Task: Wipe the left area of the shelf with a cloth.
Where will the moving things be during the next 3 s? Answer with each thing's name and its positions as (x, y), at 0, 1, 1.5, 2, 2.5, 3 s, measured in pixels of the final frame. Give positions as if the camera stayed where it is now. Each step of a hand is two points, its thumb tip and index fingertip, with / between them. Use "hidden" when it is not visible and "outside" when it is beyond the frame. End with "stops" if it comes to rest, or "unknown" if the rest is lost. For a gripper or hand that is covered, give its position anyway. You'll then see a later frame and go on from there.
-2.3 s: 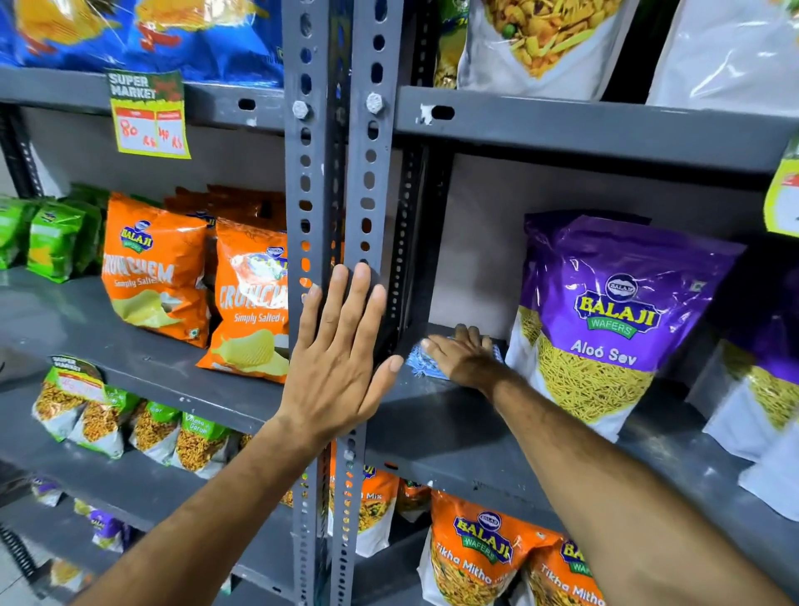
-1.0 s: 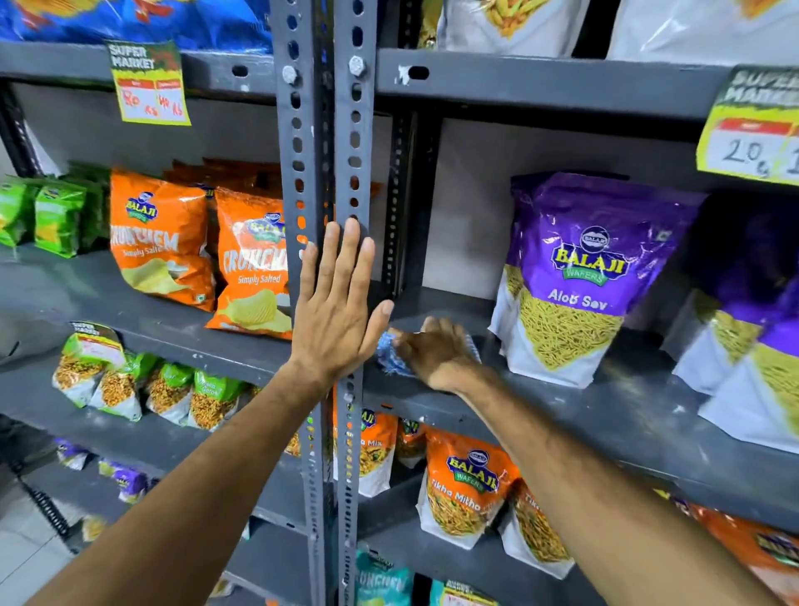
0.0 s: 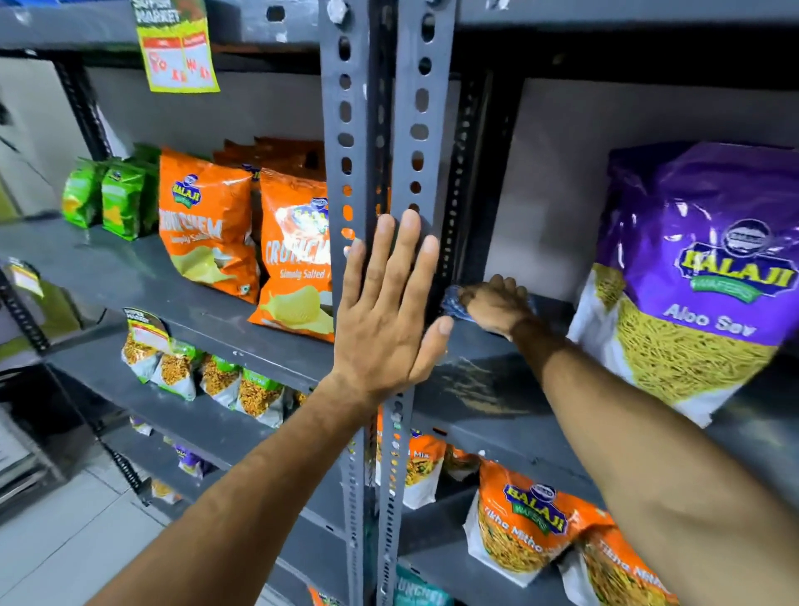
blue checkered cloth: (459, 302) (463, 360) (468, 428) (460, 379) (534, 462) (593, 471)
left hand: (443, 307)/(423, 231) (452, 306)/(433, 230) (452, 306)/(430, 232) (452, 313)/(428, 238) (504, 408)/(501, 322) (556, 448)/(527, 389)
right hand: (464, 290)/(472, 292) (466, 337)/(472, 358) (463, 405)/(458, 407) (452, 358)/(445, 358) (524, 435)/(534, 458) (592, 440)/(563, 422)

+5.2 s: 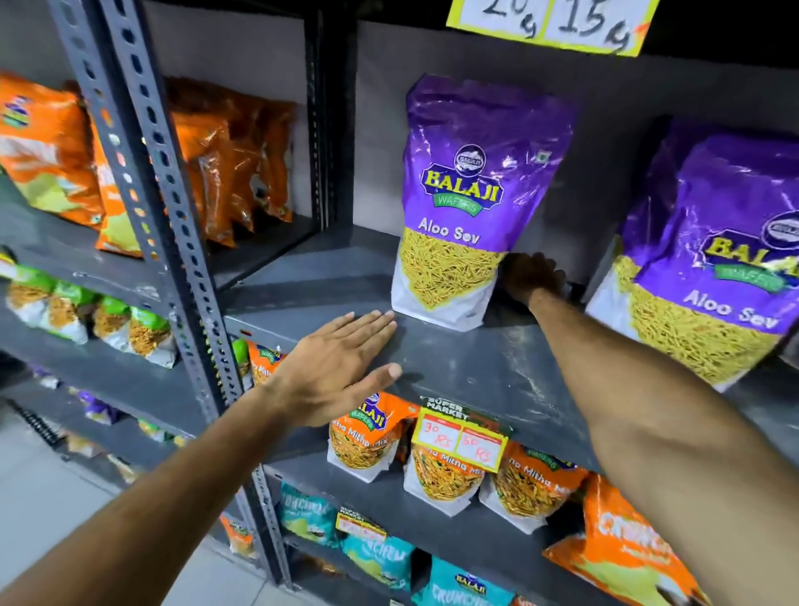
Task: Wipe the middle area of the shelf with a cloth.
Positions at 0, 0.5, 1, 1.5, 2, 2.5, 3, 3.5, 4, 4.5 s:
blue checkered cloth: hidden (496, 329) (507, 384) (474, 366) (534, 434) (472, 371) (516, 403) (614, 445) (635, 449) (754, 497)
left hand: (395, 363)/(394, 314) (390, 370)/(389, 321) (387, 371)/(388, 322) (391, 376)/(392, 321) (387, 377)/(387, 323) (399, 381)/(397, 324) (389, 375)/(387, 324) (493, 419)/(476, 349) (597, 443)/(543, 375) (606, 455)/(557, 388)
right hand: (502, 271)/(508, 269) (491, 314)/(505, 310) (524, 374)/(509, 376) (476, 350)/(481, 364) (537, 418)/(528, 410) (471, 355)/(475, 367) (517, 392)/(505, 379) (616, 425)/(618, 442) (640, 434)/(626, 435) (768, 483)/(749, 482)

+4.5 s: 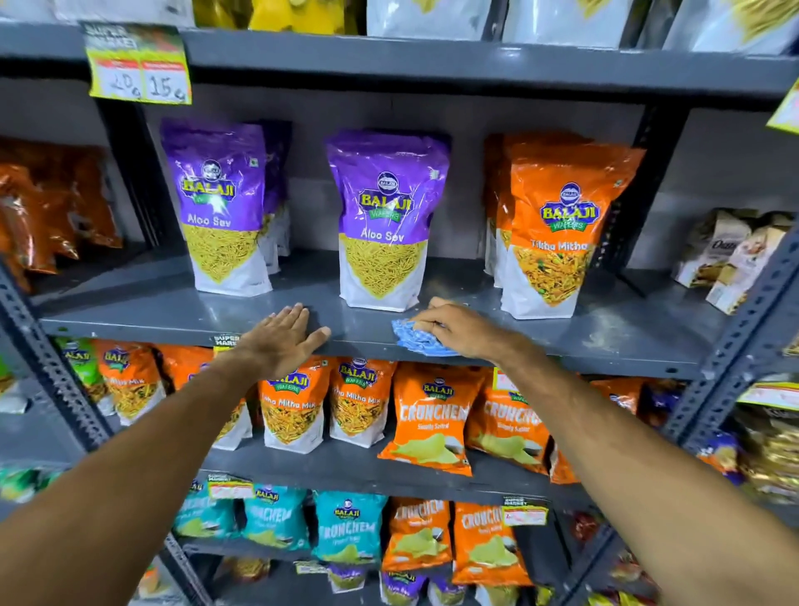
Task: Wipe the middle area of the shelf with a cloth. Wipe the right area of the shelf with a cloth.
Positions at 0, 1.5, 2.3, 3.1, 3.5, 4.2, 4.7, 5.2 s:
blue checkered cloth: (421, 337) hidden (432, 296) (411, 318) (419, 313) (427, 324) (431, 344) (426, 330)
left hand: (324, 333)/(307, 306) (389, 337)/(372, 305) (390, 337)/(370, 309) (378, 328)/(358, 303) (382, 335)/(363, 309) (390, 336)/(371, 310) stops
right hand: (420, 325)/(422, 331) (439, 256)/(444, 253) (440, 291)/(442, 289) (418, 305)/(411, 314) (423, 296)/(415, 302) (422, 310)/(423, 319) (419, 324)/(416, 329) (423, 317)/(418, 323)

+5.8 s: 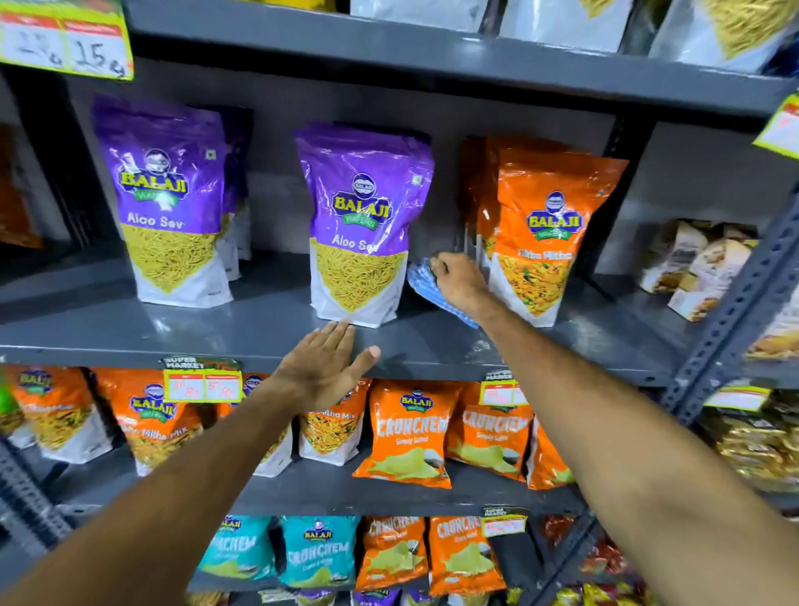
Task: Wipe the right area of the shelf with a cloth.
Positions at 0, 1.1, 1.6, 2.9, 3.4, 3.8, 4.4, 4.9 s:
blue checkered cloth: (432, 287) (412, 306) (417, 324) (548, 352) (543, 354) (545, 355) (581, 300) (542, 277)
left hand: (376, 352)/(351, 323) (371, 354)/(345, 322) (367, 354)/(344, 323) (379, 359)/(347, 325) (459, 372)/(432, 329) (526, 363)/(485, 330) (558, 368)/(493, 330) (530, 366)/(495, 324)
right hand: (436, 264)/(437, 280) (421, 296)/(420, 298) (428, 310)/(421, 315) (550, 337)/(539, 340) (546, 339)/(536, 342) (549, 340)/(537, 341) (601, 288)/(592, 299) (548, 265)/(543, 269)

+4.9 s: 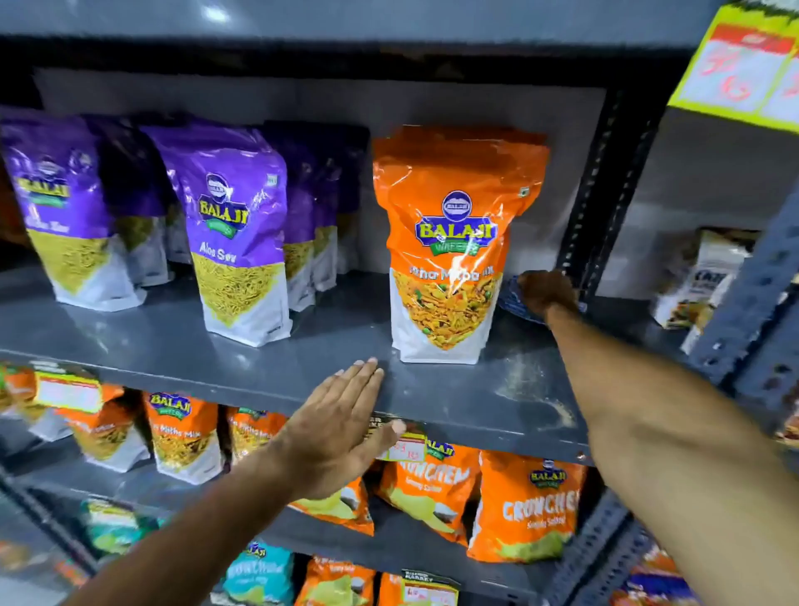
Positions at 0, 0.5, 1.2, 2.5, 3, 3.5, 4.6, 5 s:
blue checkered cloth: (518, 299) (503, 313) (502, 377) (578, 372) (478, 402) (479, 414) (348, 503) (202, 548)
left hand: (397, 422)/(380, 360) (394, 424)/(375, 362) (396, 424)/(377, 368) (450, 445)/(426, 376) (393, 426)/(371, 370) (401, 422)/(379, 365) (291, 541)/(298, 460) (128, 562)/(153, 493)
right hand: (523, 285)/(524, 290) (504, 292)/(495, 294) (520, 362)/(508, 374) (593, 360)/(590, 368) (491, 383)/(484, 393) (487, 384)/(499, 410) (355, 476)/(353, 458) (208, 522)/(215, 514)

